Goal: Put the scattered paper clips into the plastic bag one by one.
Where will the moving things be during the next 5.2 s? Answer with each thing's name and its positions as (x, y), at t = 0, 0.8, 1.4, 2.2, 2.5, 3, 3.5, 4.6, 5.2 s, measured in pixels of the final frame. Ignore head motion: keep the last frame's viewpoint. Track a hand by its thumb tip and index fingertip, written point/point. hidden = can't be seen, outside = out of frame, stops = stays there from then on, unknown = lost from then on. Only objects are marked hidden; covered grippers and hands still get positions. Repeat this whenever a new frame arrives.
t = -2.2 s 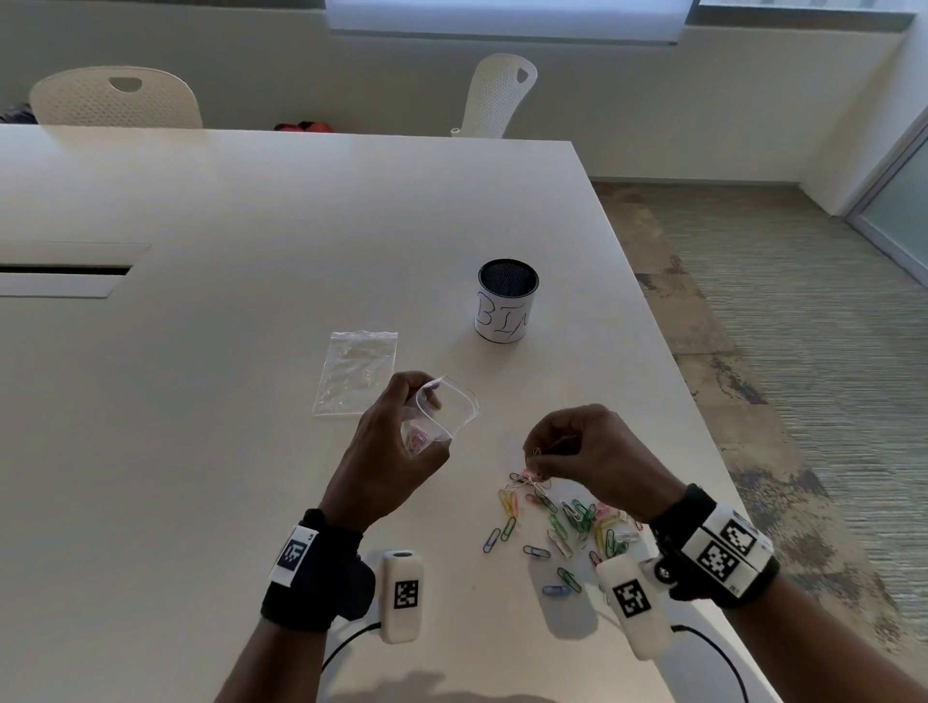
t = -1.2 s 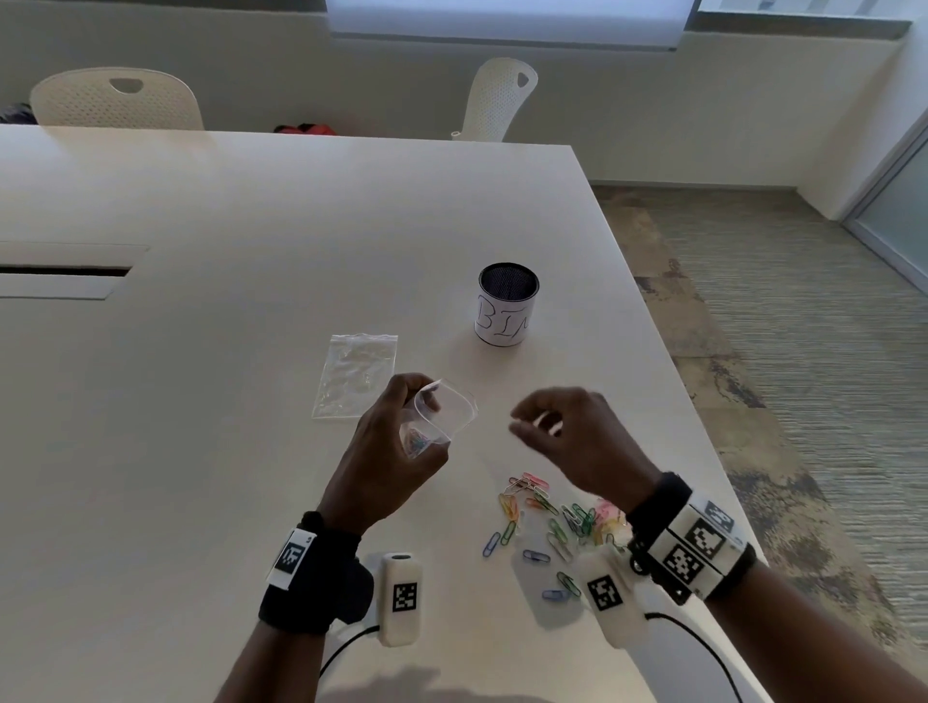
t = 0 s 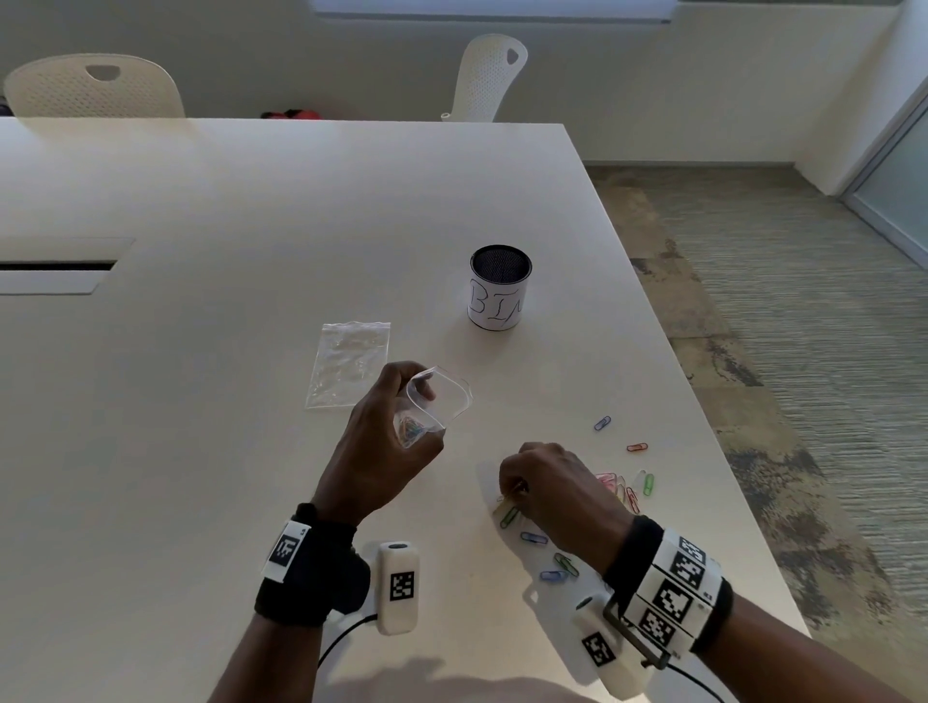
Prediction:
clear zip plastic bag: (431, 413) (434, 416) (449, 414) (448, 414) (448, 412) (454, 411) (440, 417) (450, 413) (448, 412)
left hand: (442, 434)/(428, 382) (458, 434)/(443, 380) (461, 435)/(450, 385) (466, 434)/(451, 381) stops
right hand: (519, 483)/(506, 497) (443, 395)/(440, 386) (578, 408)/(575, 389) (579, 519)/(574, 489) (580, 494)/(570, 493) (557, 420)/(557, 411) (453, 390)/(446, 386) (539, 537)/(518, 476) (558, 473)/(548, 479)

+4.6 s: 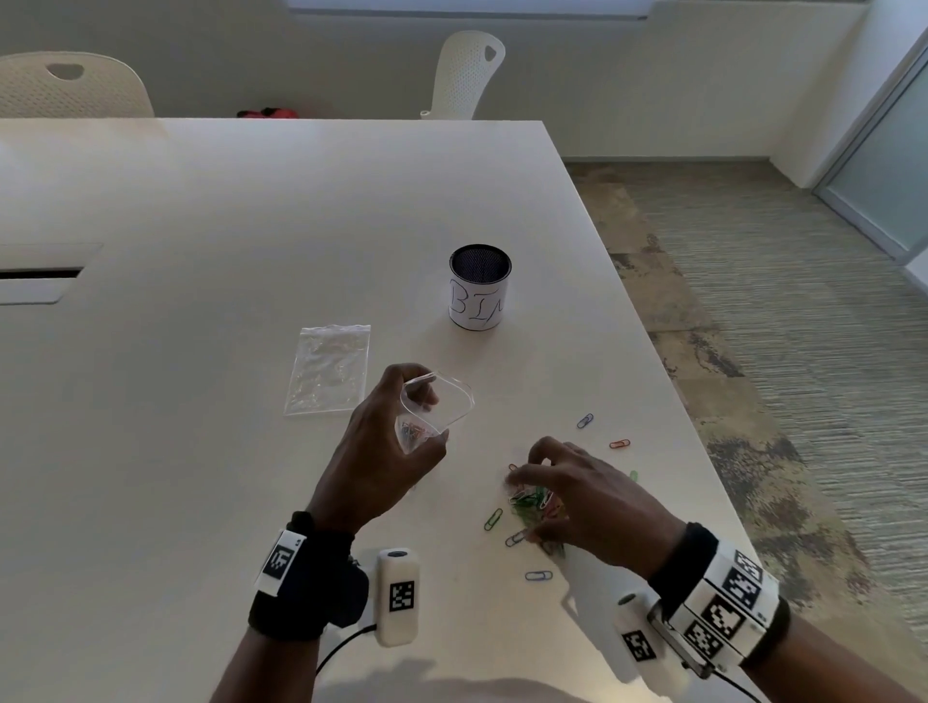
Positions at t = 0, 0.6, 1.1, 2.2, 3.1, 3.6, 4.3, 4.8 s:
blue paper clip: (584, 420) (584, 420) hidden (597, 434) (583, 503) hidden hidden hidden
right hand: (523, 538)/(502, 477) (542, 473)/(532, 479) (463, 398)/(461, 383) (637, 445)/(592, 428) (618, 488)/(613, 460) (558, 531)/(556, 492) (534, 510)/(535, 473) (561, 495)/(559, 491)

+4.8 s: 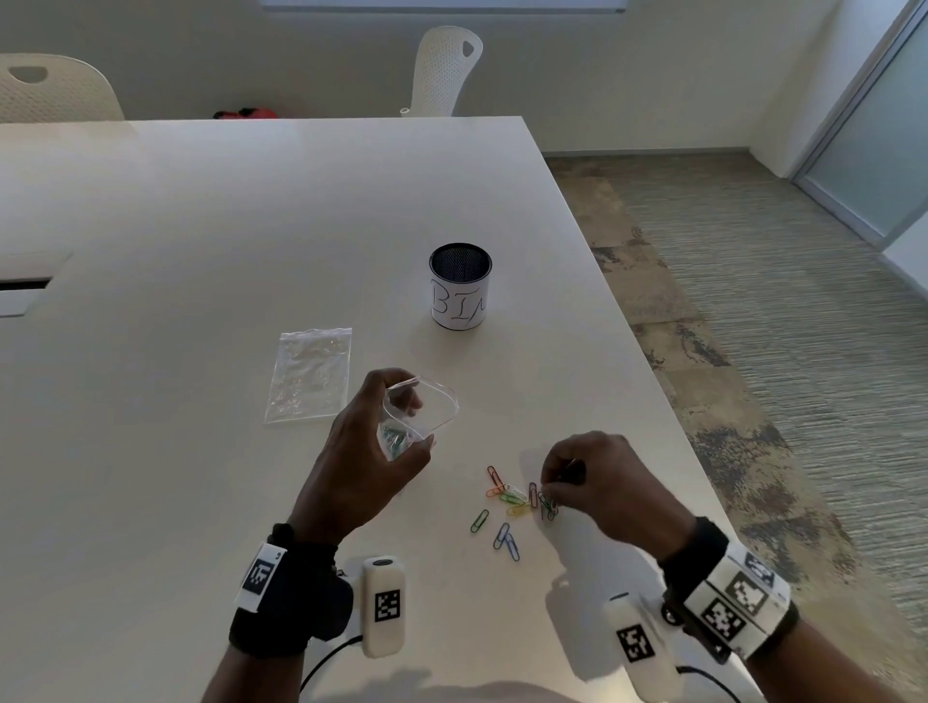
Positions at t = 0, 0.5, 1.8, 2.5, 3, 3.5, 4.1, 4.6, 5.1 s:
right hand: (547, 493)/(544, 490) (427, 390)/(427, 388) (543, 484)/(549, 477) (486, 501)/(480, 468) (517, 486)/(505, 493) (479, 410)/(480, 403) (460, 380)/(449, 374) (500, 566)/(489, 485) (509, 501)/(497, 511)

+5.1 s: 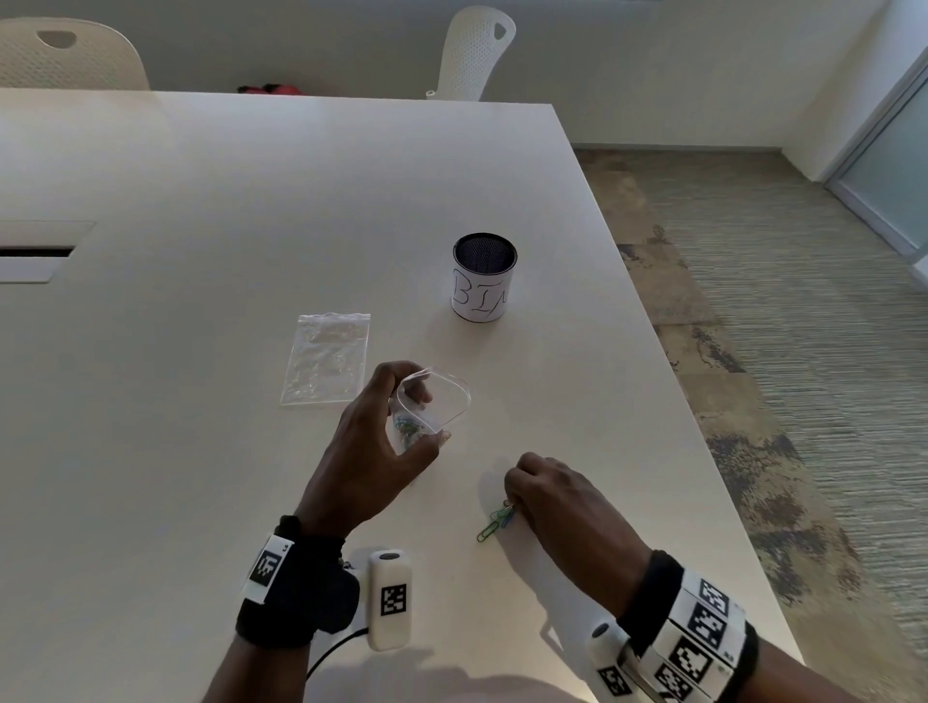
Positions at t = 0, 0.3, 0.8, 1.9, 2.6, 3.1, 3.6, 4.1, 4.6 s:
right hand: (523, 500)/(510, 510) (529, 489)/(522, 501) (530, 450)/(533, 447) (485, 460)/(496, 426) (507, 487)/(490, 492) (526, 469)/(515, 466) (467, 392)/(465, 386) (470, 372)/(460, 368) (558, 459)/(552, 455)

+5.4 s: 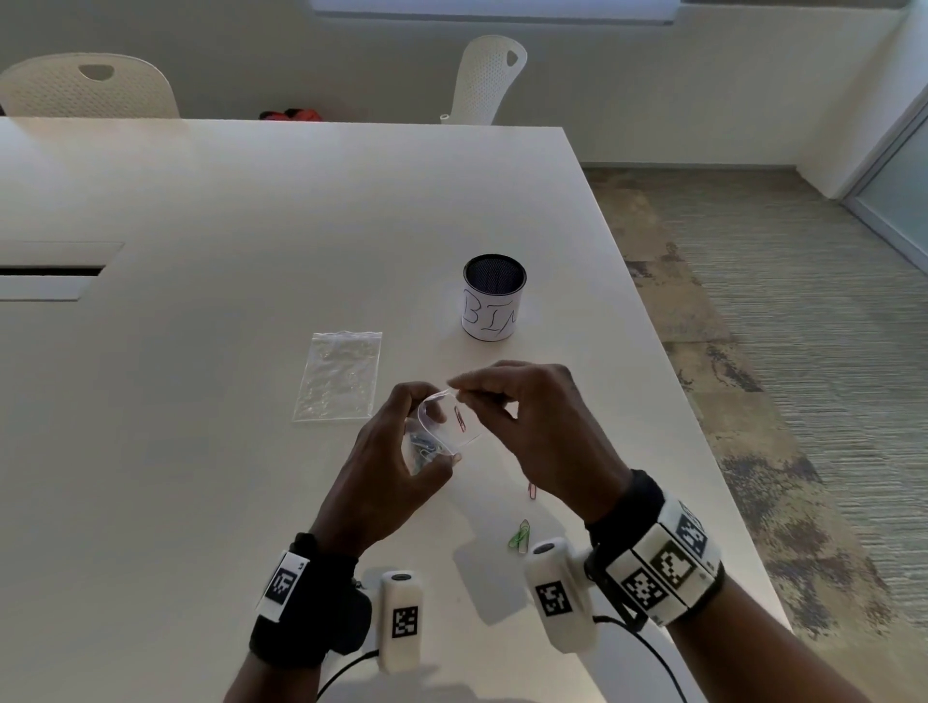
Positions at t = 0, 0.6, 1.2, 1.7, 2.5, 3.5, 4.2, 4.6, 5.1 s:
right hand: (472, 395)/(458, 380) (528, 486)/(525, 493) (530, 482)/(529, 477) (532, 477)/(531, 479) (527, 548)/(496, 538) (529, 523)/(523, 529) (553, 467)/(541, 472) (539, 509)/(541, 512) (530, 526)/(534, 519)

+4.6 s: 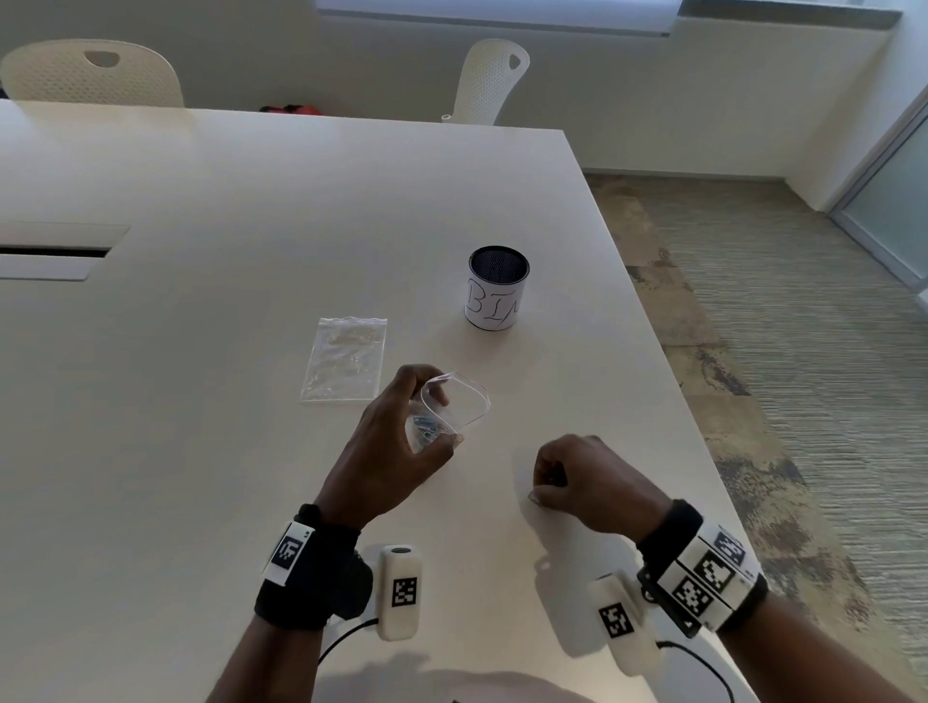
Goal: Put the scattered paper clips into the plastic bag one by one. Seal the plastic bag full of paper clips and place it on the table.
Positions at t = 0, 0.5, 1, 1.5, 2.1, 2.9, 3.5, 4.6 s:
clear zip plastic bag: (447, 416) (444, 414) (443, 414) (442, 415) (442, 406) (463, 412) (475, 454) (474, 453)
left hand: (459, 437)/(444, 386) (458, 437)/(443, 386) (457, 437)/(440, 385) (459, 434)/(439, 382) (448, 441)/(442, 414) (430, 390)/(434, 360) (470, 417)/(467, 406) (467, 412)/(467, 403)
right hand: (539, 487)/(541, 490) (530, 504)/(534, 497) (503, 391)/(501, 392) (458, 376)/(452, 363) (447, 365)/(453, 364) (511, 409)/(501, 388) (493, 418)/(493, 407) (487, 410)/(490, 404)

